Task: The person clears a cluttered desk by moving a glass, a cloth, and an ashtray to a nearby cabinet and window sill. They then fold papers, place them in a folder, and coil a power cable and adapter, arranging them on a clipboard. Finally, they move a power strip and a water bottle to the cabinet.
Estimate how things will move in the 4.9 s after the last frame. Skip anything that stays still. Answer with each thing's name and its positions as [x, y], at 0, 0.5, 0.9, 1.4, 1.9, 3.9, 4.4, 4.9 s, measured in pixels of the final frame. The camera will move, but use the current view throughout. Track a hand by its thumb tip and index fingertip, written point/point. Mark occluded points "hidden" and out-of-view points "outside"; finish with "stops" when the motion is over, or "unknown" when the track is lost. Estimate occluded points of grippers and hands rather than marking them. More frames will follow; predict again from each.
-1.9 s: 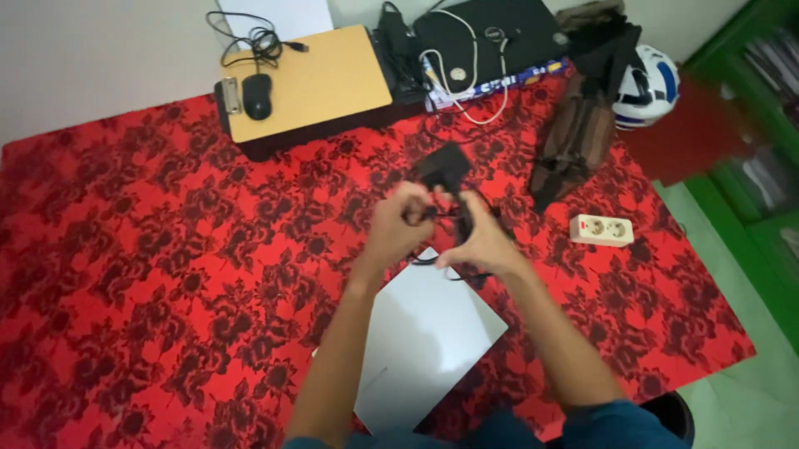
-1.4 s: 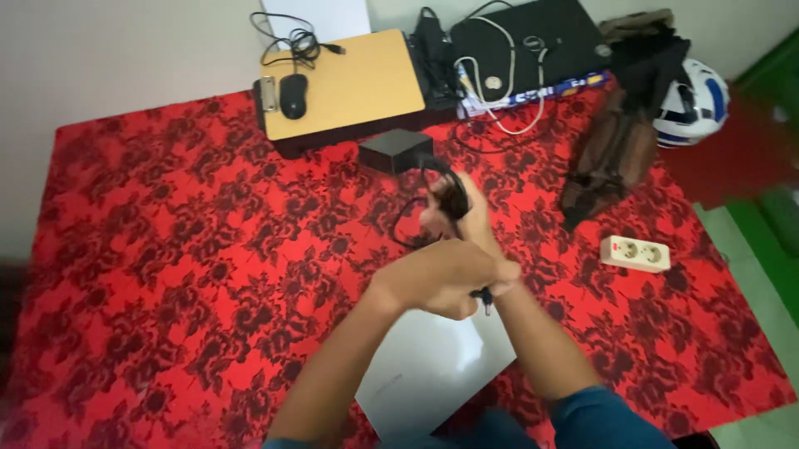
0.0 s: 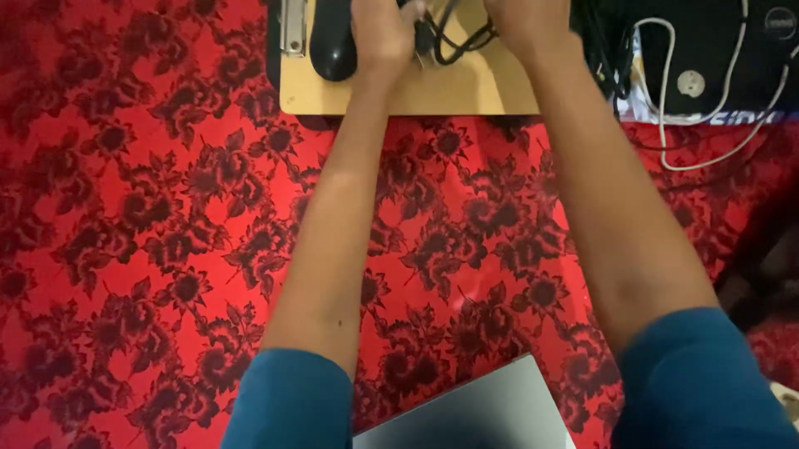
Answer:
black power adapter with cable: [454, 27] [462, 28] [471, 28] stops
silver laptop: [481, 414] [481, 414] [481, 414] [445, 391] [424, 207] [403, 187] stops
cream power strip: [788, 402] [788, 402] [788, 402] [788, 402] [788, 402] [788, 402] [788, 402] [772, 416]
left hand: [422, 8]/outside [316, 245]/[310, 206] outside/[344, 447] [361, 432]/[335, 405] [335, 217]/[334, 197] outside outside outside

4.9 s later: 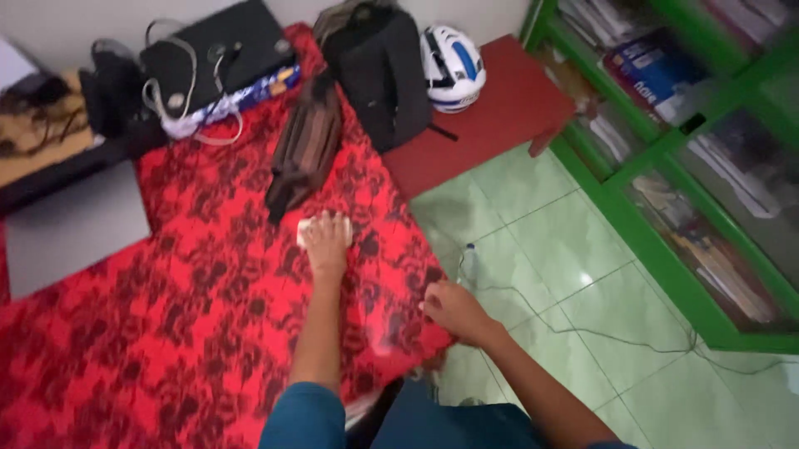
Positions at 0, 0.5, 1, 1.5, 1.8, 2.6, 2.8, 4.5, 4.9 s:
cream power strip: [325, 232] [432, 209] outside outside outside outside outside hidden hidden
clear water bottle with blue cap: [467, 267] [467, 267] [467, 267] [467, 267] [467, 267] [467, 267] [467, 267] [468, 268] [476, 253]
left hand: [341, 225]/[339, 217] [447, 215]/[459, 206] outside outside outside outside outside [479, 281]/[455, 271] [483, 270]/[463, 257]
right hand: [421, 306]/[428, 306] [451, 253]/[465, 210] outside outside outside outside outside [470, 284]/[466, 283] [481, 263]/[484, 265]

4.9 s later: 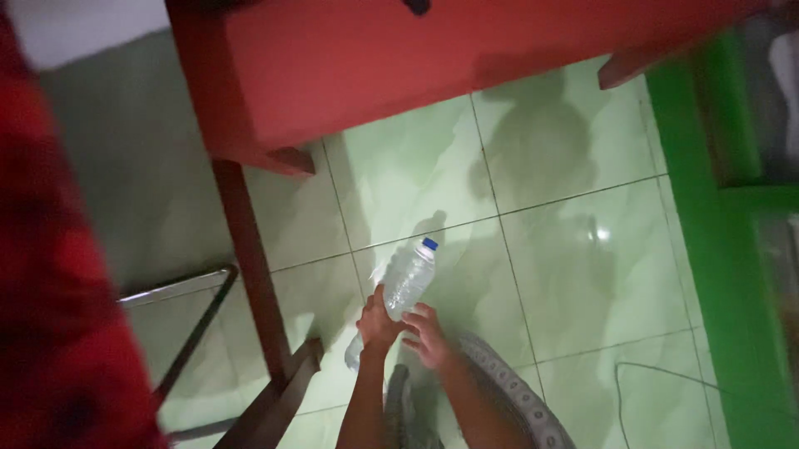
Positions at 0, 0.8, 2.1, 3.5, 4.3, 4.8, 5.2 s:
clear water bottle with blue cap: [404, 286] outside hidden hidden hidden hidden hidden
left hand: [407, 320]/[382, 283] [659, 446]/[620, 406] unknown

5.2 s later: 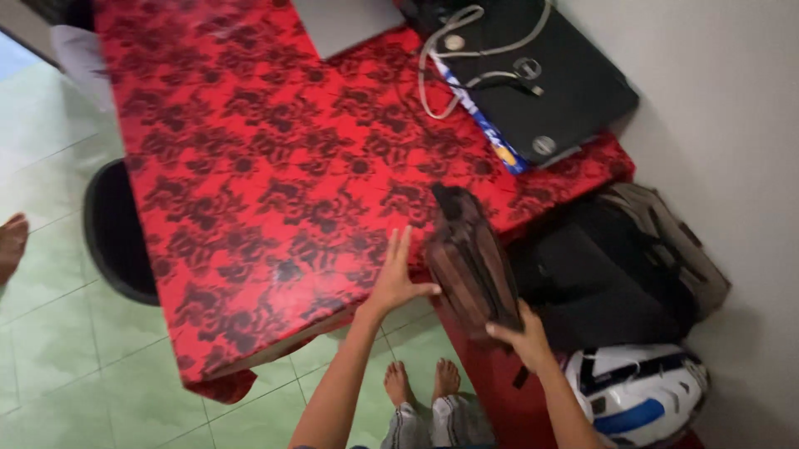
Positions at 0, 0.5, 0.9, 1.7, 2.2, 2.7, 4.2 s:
brown pouch bag: [473, 268] [511, 323] [492, 317] hidden hidden hidden hidden
left hand: [439, 293]/[409, 227] [495, 408]/[489, 353] [456, 387]/[463, 345] [306, 428]/[302, 405] outside [118, 400]/[121, 383] [126, 155]/[143, 146]
right hand: [488, 328]/[514, 297] [514, 363]/[529, 361] [501, 339]/[514, 337] [337, 286]/[337, 257] [131, 385]/[124, 374] [127, 256]/[124, 254] [174, 72]/[188, 61]

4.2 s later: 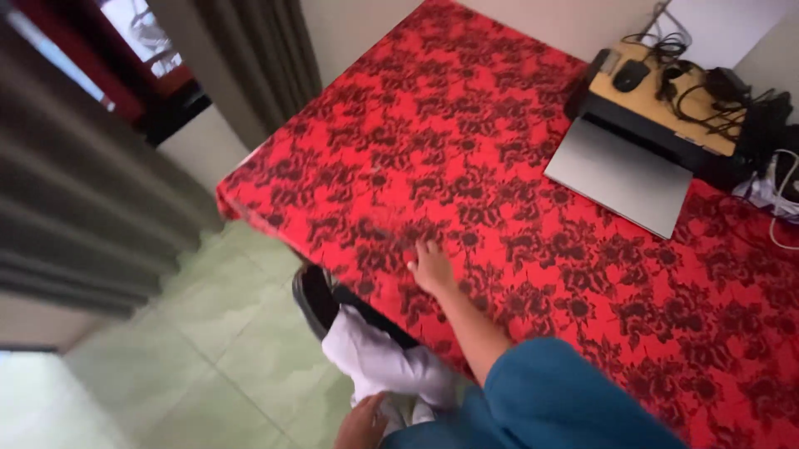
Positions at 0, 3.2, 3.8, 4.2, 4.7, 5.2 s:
left hand: [384, 419]/[392, 389] outside outside outside outside outside
right hand: [409, 262]/[418, 239] outside outside outside outside outside

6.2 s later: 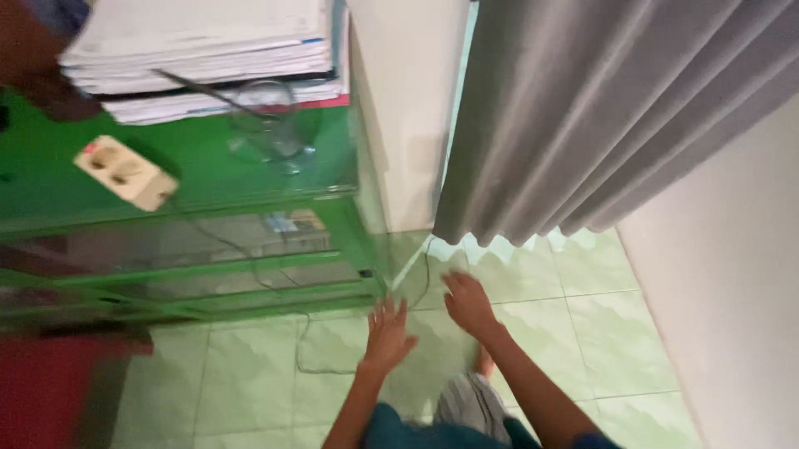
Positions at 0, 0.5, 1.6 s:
grey doorway curtain: [593, 118] [619, 32] [637, 69]
left hand: [419, 331]/[404, 293] [485, 153]/[454, 113] [531, 50]/[513, 36]
right hand: [447, 290]/[442, 272] [480, 117]/[468, 91] [612, 55]/[622, 41]

